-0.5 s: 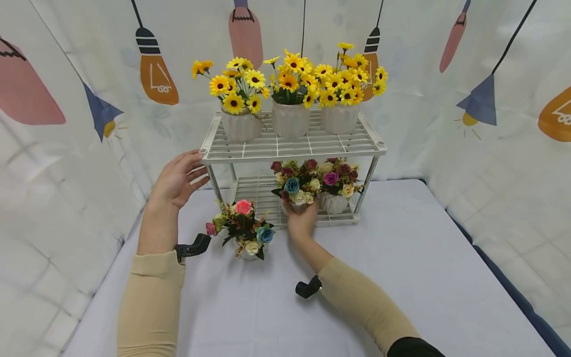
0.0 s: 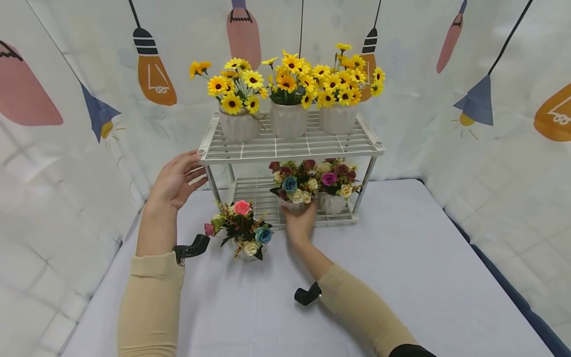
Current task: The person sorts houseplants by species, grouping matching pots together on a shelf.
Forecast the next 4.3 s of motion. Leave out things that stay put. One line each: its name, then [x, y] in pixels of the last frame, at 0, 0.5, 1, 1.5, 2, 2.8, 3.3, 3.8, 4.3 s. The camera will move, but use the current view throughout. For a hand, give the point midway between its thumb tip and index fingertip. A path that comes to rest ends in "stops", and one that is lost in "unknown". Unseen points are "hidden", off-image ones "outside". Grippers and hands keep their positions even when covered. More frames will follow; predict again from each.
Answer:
white pot of pink, blue and cream roses: [244, 232] [244, 232] [244, 232] [245, 231] [245, 231] [254, 231] [258, 207] [253, 199] [248, 191]
right hand: [287, 201] [278, 219] [259, 240] [241, 242] [239, 240] [252, 236] [255, 215] unknown

